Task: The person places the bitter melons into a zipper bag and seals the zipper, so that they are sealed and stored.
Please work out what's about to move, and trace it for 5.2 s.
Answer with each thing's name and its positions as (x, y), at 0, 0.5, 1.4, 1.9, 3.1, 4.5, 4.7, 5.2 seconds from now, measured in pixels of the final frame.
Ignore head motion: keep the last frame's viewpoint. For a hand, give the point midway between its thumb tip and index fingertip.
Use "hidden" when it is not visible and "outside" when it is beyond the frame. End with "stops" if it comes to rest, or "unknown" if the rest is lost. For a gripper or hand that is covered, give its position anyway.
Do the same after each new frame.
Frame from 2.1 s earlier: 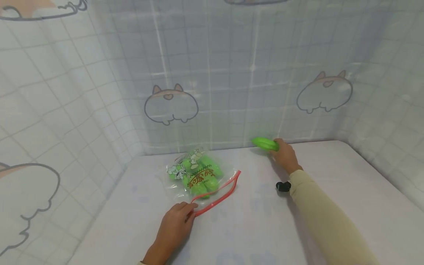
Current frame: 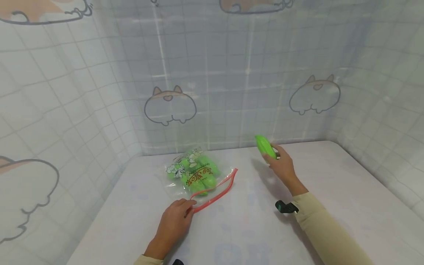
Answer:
green toy bitter melon: (266, 147) (267, 151) (261, 165) (259, 171) (249, 187) (239, 189) (237, 189) (231, 187)
right hand: (260, 149) (261, 152) (257, 168) (255, 174) (246, 189) (237, 190) (234, 190) (226, 192)

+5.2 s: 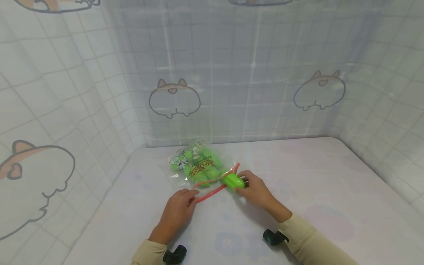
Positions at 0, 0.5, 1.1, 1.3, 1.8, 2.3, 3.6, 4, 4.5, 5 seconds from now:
green toy bitter melon: (233, 180) (231, 181) (229, 180) (228, 179) (227, 178) (228, 178) (225, 175) stops
right hand: (228, 184) (228, 183) (225, 182) (224, 181) (224, 181) (228, 184) (221, 193) stops

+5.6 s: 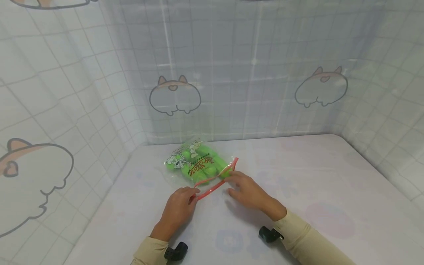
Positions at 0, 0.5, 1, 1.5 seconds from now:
right hand: (218, 187) (227, 174) (222, 169) (221, 170)

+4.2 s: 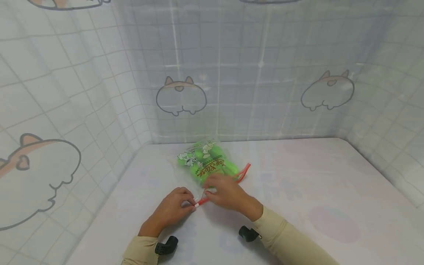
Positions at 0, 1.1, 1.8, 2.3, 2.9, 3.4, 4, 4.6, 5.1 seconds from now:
left hand: (185, 209) (183, 207) (183, 206) (182, 208) (183, 204) (183, 202) stops
right hand: (196, 192) (194, 203) (188, 206) (188, 204) (184, 203) (185, 202) (192, 198) stops

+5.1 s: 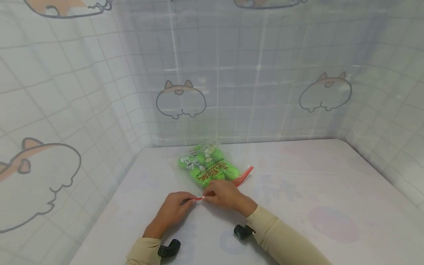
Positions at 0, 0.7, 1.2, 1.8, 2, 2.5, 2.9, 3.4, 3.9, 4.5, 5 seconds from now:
right hand: (194, 200) (201, 196) (206, 192) (210, 189) (211, 189) (212, 188) (215, 186) (218, 183) (222, 181) stops

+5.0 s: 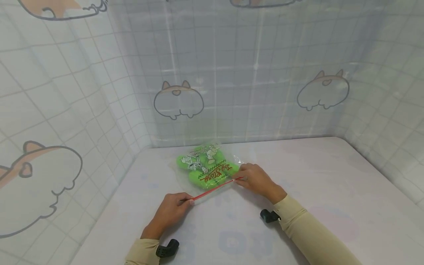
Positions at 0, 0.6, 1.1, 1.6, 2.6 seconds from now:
right hand: (226, 183) (229, 180) (233, 177) (237, 174) (244, 171)

